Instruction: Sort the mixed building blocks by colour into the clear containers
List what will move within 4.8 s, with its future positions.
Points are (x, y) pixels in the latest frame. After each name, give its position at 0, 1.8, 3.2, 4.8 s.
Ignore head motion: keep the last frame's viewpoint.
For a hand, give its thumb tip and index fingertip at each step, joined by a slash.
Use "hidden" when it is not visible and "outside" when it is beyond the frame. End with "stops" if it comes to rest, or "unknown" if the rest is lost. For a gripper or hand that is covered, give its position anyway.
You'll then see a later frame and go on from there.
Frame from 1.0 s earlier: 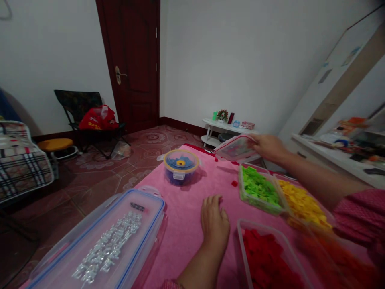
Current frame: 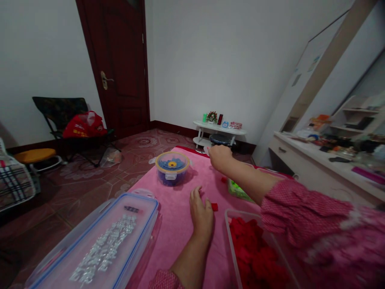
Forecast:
small pink-rimmed lid: (208, 151) (217, 187) (205, 193) (258, 264)
red block: (214, 207) (198, 203) hidden hidden
left hand: (205, 201)/(201, 187) (200, 208)/(198, 210) (192, 196)/(192, 190) (236, 220)/(236, 204)
right hand: (209, 153)/(212, 155) (225, 179)/(217, 187) (288, 276)/(271, 261) unknown

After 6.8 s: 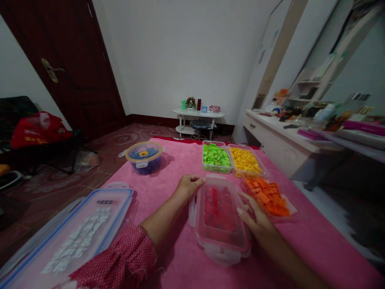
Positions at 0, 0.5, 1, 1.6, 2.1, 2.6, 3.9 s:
small pink-rimmed lid: (220, 212) (216, 206) (202, 192) (189, 168) (187, 165) (185, 153) (185, 151)
container of red blocks: (220, 221) (215, 216) (200, 200) (188, 176) (187, 171) (185, 159) (185, 158)
container of orange blocks: (268, 197) (268, 197) (268, 197) (268, 197) (268, 197) (268, 197) (241, 201)
left hand: (208, 178)/(206, 183) (196, 193)/(197, 204) (186, 188)/(186, 183) (175, 167)/(174, 164) unknown
right hand: (238, 207)/(238, 194) (231, 221)/(233, 204) (212, 207)/(217, 193) (200, 178)/(202, 168) (191, 172)/(194, 171) (191, 158)/(192, 159) (258, 199)/(258, 208)

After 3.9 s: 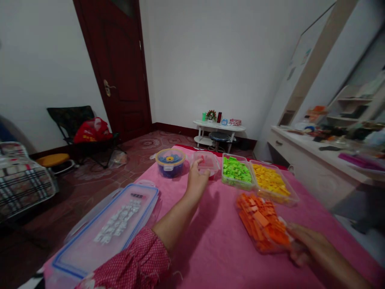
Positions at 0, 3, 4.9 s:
container of orange blocks: (263, 222) (188, 198) (188, 198)
container of yellow blocks: (271, 181) (286, 233) (310, 228)
large blue-rimmed lid: (114, 225) (291, 222) (312, 220)
right hand: (283, 223)/(283, 234) (307, 212)/(307, 209) (243, 189)/(242, 185)

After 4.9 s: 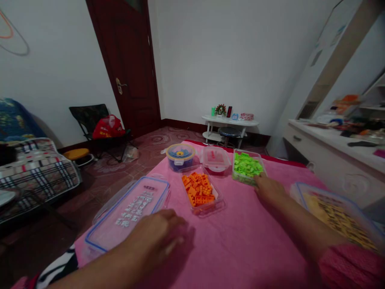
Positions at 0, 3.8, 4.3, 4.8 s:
container of green blocks: (248, 168) (261, 207) stops
medium blue-rimmed lid: (132, 210) (260, 200) stops
left hand: (171, 228)/(176, 221) (239, 198)/(234, 188) (246, 202)/(235, 187) unknown
right hand: (257, 186)/(256, 181) (289, 206)/(291, 212) (284, 214)/(286, 208) (272, 225)/(274, 212)

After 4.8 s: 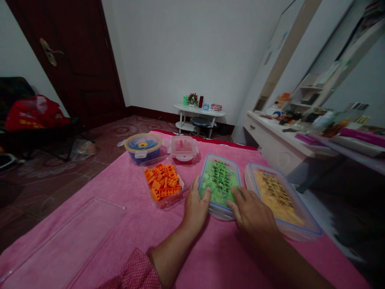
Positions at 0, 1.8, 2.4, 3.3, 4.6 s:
container of green blocks: (220, 188) (218, 189) (218, 189) (219, 160) (218, 160)
medium blue-rimmed lid: (220, 181) (219, 183) (219, 183) (219, 155) (218, 155)
clear plastic lid: (72, 245) hidden (173, 205) (164, 196) (169, 201)
right hand: (229, 202)/(231, 190) (182, 204)/(175, 184) (198, 240)/(185, 238) (223, 172)/(214, 161) (187, 204)/(189, 192)

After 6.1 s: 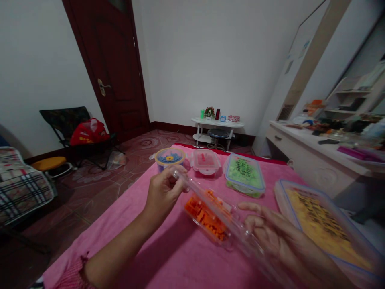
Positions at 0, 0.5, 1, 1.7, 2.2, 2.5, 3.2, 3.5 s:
container of orange blocks: (209, 215) (209, 215) (209, 215) (209, 215) (215, 221) (219, 221) (229, 221) (234, 228)
clear plastic lid: (226, 221) (222, 225) (213, 209) (209, 211) (217, 217) (219, 218) (231, 214) (236, 220)
left hand: (188, 176)/(187, 176) (196, 174)/(194, 172) (191, 179)/(193, 174) (191, 189)/(190, 187) (193, 200)/(190, 191) (195, 202)/(193, 192) (202, 199)/(200, 185) (202, 200)/(201, 185)
right hand: (261, 206)/(242, 207) (243, 216)/(235, 205) (243, 211)/(239, 205) (235, 214)/(238, 205) (241, 210)/(240, 206) (244, 203)/(242, 196) (250, 203)/(249, 193) (249, 206)/(248, 197)

